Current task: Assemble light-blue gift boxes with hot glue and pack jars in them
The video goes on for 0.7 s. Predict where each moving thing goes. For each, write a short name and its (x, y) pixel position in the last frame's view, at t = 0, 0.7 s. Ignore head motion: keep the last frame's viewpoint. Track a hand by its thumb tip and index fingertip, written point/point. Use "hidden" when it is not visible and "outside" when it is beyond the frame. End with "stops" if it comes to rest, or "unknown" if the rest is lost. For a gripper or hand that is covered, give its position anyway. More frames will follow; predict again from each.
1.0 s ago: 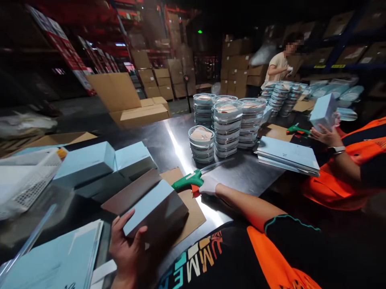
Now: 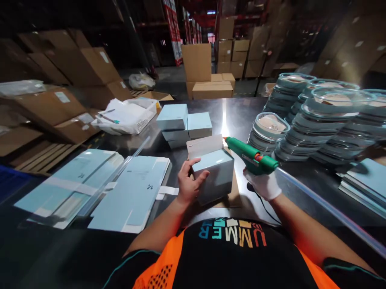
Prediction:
green hot glue gun: (250, 156) (243, 187)
right hand: (239, 169)/(242, 169) (227, 159)/(221, 155)

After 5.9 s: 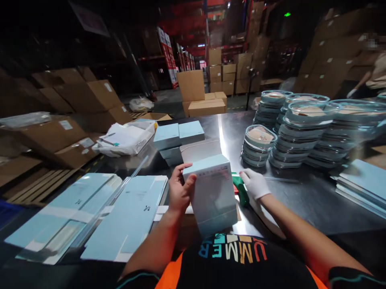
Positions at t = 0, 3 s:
light-blue gift box: (210, 193) (187, 180)
clear lidded glass jar: (260, 137) (259, 166)
left hand: (195, 173)/(190, 166) (191, 194)/(177, 182)
right hand: (234, 170)/(237, 175) (286, 154)/(272, 159)

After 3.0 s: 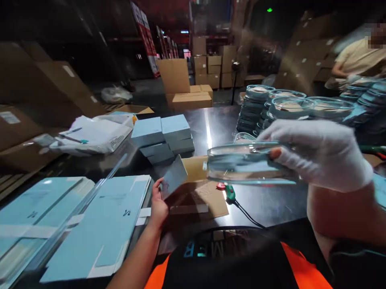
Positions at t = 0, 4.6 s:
light-blue gift box: (174, 177) (197, 186)
left hand: (179, 190)/(163, 179) (186, 188)/(185, 177)
right hand: (279, 149)/(262, 153) (204, 167)/(203, 161)

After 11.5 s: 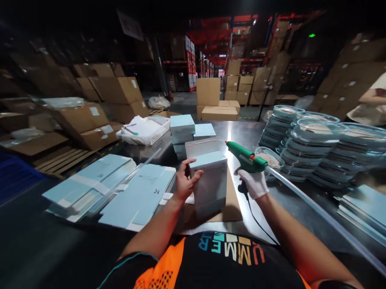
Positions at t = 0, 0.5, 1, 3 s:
clear lidded glass jar: (270, 159) (270, 159) (270, 159) (248, 169)
left hand: (202, 170)/(195, 161) (203, 169)/(198, 163) (208, 179)/(206, 168) unknown

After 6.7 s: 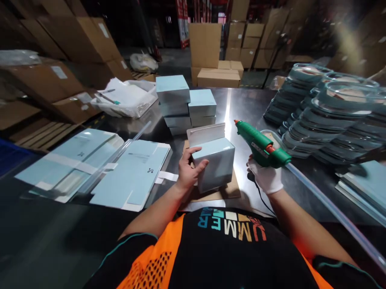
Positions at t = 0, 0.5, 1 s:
green hot glue gun: hidden (248, 148) (238, 177)
left hand: (208, 159)/(200, 149) (202, 158)/(196, 149) (200, 164)/(199, 154)

